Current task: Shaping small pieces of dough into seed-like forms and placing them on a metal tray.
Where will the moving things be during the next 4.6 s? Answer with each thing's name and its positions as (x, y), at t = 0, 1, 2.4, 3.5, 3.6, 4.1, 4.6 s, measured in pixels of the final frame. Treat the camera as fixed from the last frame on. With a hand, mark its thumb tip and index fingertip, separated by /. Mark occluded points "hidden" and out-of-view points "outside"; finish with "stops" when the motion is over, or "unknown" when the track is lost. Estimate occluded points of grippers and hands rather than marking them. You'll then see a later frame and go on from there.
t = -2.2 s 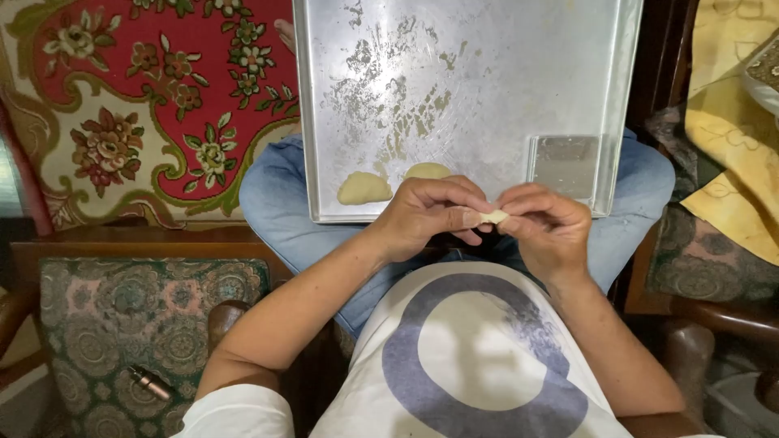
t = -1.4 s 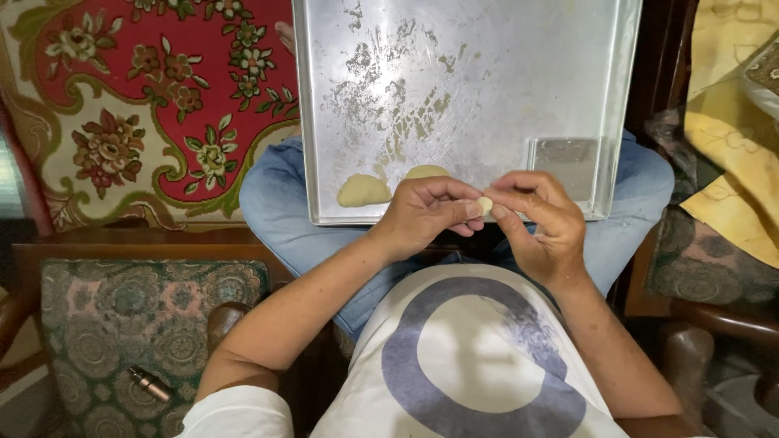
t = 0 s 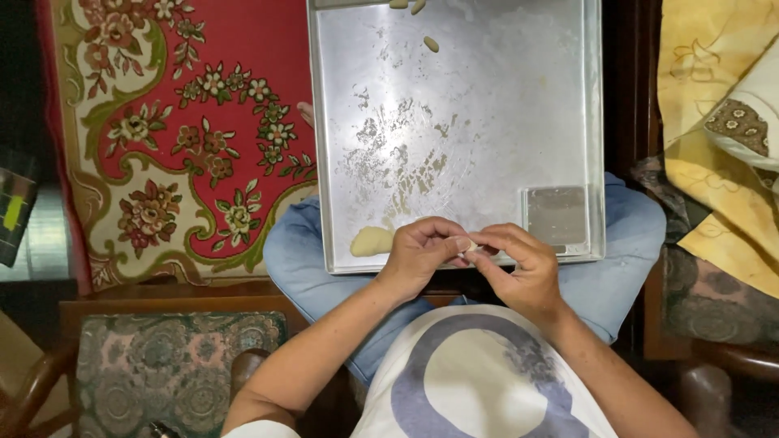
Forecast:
small pale dough piece: (470, 247) (520, 261) (485, 265) (479, 251) (480, 257) (473, 248) (478, 242)
left hand: (467, 240)/(467, 233) (511, 266)/(511, 253) (472, 266)/(480, 258) (465, 246)/(468, 246) (468, 251)/(471, 250) (469, 247)/(474, 237) (476, 257)/(474, 231)
right hand: (465, 254)/(468, 235) (523, 264)/(530, 255) (488, 270)/(496, 260) (485, 260)/(494, 234) (483, 263)/(490, 251) (484, 246)/(475, 230) (474, 250)/(480, 235)

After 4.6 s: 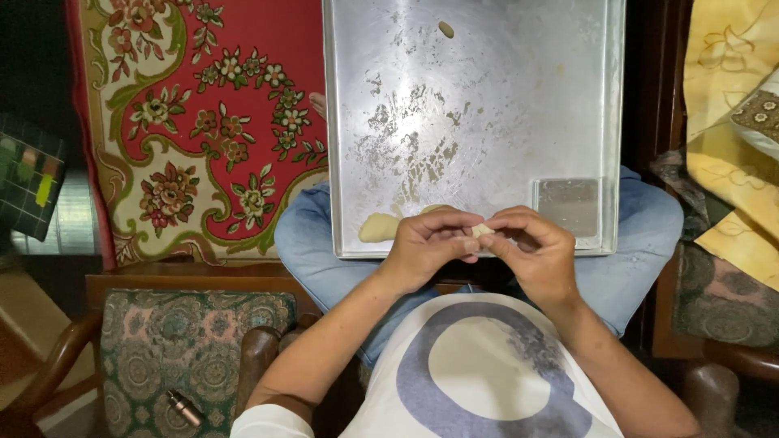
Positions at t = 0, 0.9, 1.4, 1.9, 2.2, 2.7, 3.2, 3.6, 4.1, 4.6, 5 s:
small pale dough piece: (482, 230) (487, 247) (476, 230) (482, 237) (486, 248) (481, 236) (498, 240) (478, 233) (481, 237) (474, 234) (475, 233)
left hand: (479, 245)/(479, 220) (474, 250)/(479, 234) (470, 235)/(473, 219) (470, 238)/(473, 225) (471, 250)/(477, 237) (472, 237)/(473, 224) (464, 235)/(466, 222) (476, 242)/(474, 219) (470, 238)/(474, 225) (470, 234)/(478, 215) (469, 230)/(472, 222)
right hand: (477, 238)/(484, 223) (497, 243)/(503, 235) (485, 228)/(482, 218) (484, 241)/(487, 229) (490, 248)/(497, 241) (473, 245)/(477, 224) (507, 239)/(509, 232) (480, 236)/(485, 230) (491, 236)/(498, 228) (480, 233)/(473, 218) (466, 243)/(475, 225)

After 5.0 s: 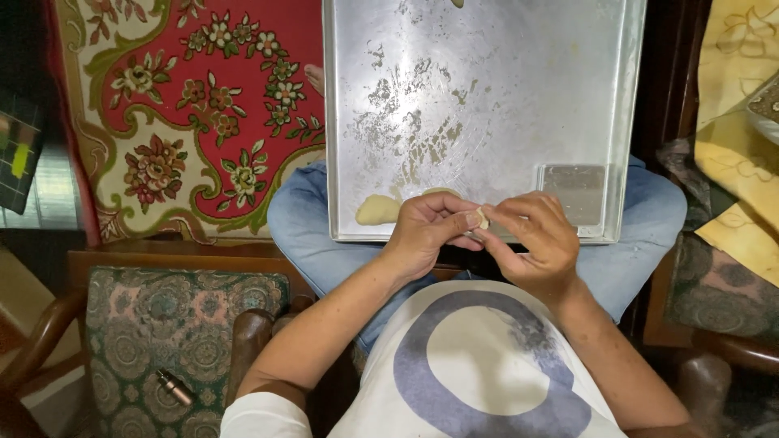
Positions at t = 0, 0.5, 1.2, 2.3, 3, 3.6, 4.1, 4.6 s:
small pale dough piece: (482, 219) (492, 224) hidden hidden (523, 218) (521, 222) (519, 227) hidden
left hand: (476, 216)/(479, 207) (465, 190)/(478, 183) (516, 141)/(550, 80) (524, 212)/(537, 172) (522, 210)/(536, 204) (526, 228)/(535, 225) (526, 234)/(533, 221) (524, 246)/(527, 224)
right hand: (473, 229)/(484, 212) (493, 226)/(500, 219) (571, 298)/(603, 124) (550, 193)/(600, 97) (512, 217)/(518, 207) (514, 228)/(517, 223) (521, 233)/(516, 219) (514, 240)/(508, 228)

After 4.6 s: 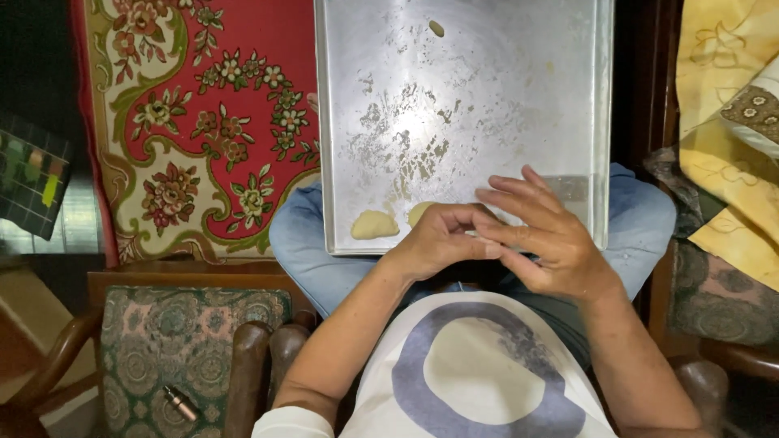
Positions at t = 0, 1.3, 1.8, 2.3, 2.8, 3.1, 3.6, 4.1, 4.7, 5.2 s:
left hand: (498, 251)/(501, 231) (496, 248)/(499, 232) (497, 248)/(497, 234) (498, 250)/(502, 238) (499, 247)/(503, 238) (498, 249)/(503, 237) (497, 241)/(500, 240) (427, 155)/(468, 134) (461, 178)/(520, 169) (428, 166)/(500, 145)
right hand: (485, 245)/(479, 234) (475, 242)/(484, 226) (481, 242)/(487, 232) (478, 244)/(486, 233) (482, 249)/(488, 234) (481, 246)/(485, 232) (476, 244)/(484, 234) (453, 253)/(446, 196) (467, 260)/(490, 151) (437, 293)/(447, 185)

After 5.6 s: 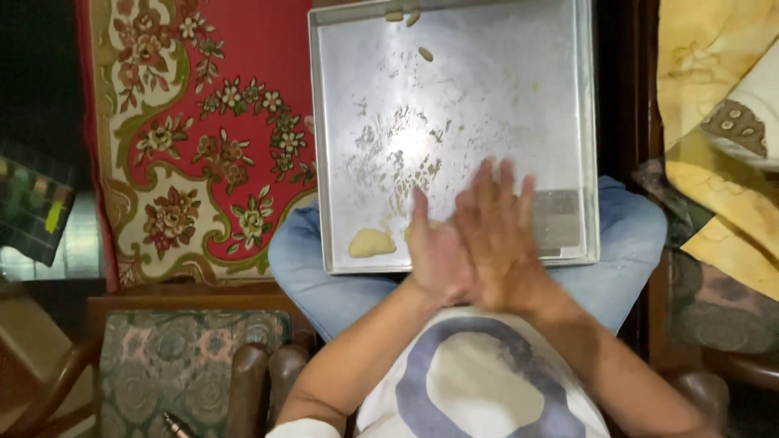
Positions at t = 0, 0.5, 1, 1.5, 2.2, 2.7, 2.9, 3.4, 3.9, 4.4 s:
left hand: (418, 185)/(499, 169) (433, 202)/(510, 182) (428, 186)/(512, 167) (437, 166)/(495, 140) (418, 178)/(491, 154) (419, 170)/(487, 143) (437, 188)/(509, 174) (430, 175)/(488, 144) (427, 184)/(509, 174) (423, 249)/(466, 184)
right hand: (440, 297)/(449, 195) (443, 304)/(450, 193) (451, 280)/(477, 172) (425, 319)/(419, 222) (444, 270)/(465, 174) (439, 314)/(434, 215) (456, 280)/(468, 176) (437, 306)/(437, 201) (437, 303)/(440, 196) (450, 286)/(463, 186)

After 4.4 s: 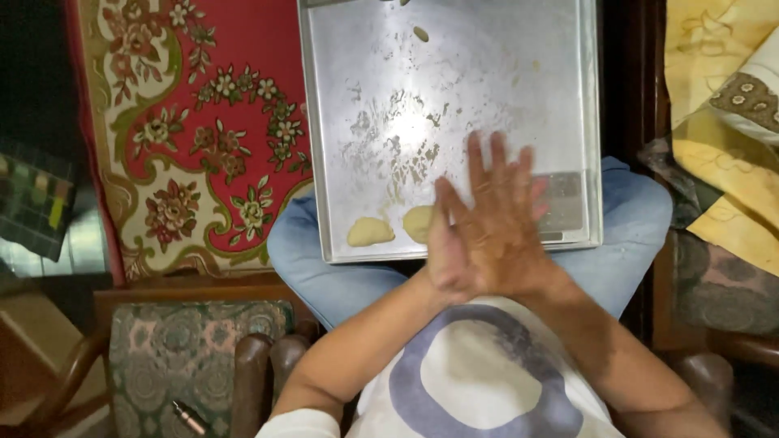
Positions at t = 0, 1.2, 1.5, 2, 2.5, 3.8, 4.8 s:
small pale dough piece: hidden hidden hidden hidden hidden (466, 209) (471, 193)
left hand: (420, 240)/(463, 172) (390, 293)/(398, 202) (436, 198)/(486, 145) (414, 207)/(478, 153) (415, 170)/(490, 143) (391, 183)/(469, 176) (392, 174)/(468, 163)
right hand: (447, 277)/(460, 174) (412, 225)/(466, 156) (408, 311)/(406, 210) (428, 257)/(445, 161) (400, 299)/(400, 194) (490, 241)/(503, 138) (519, 201)/(504, 117)

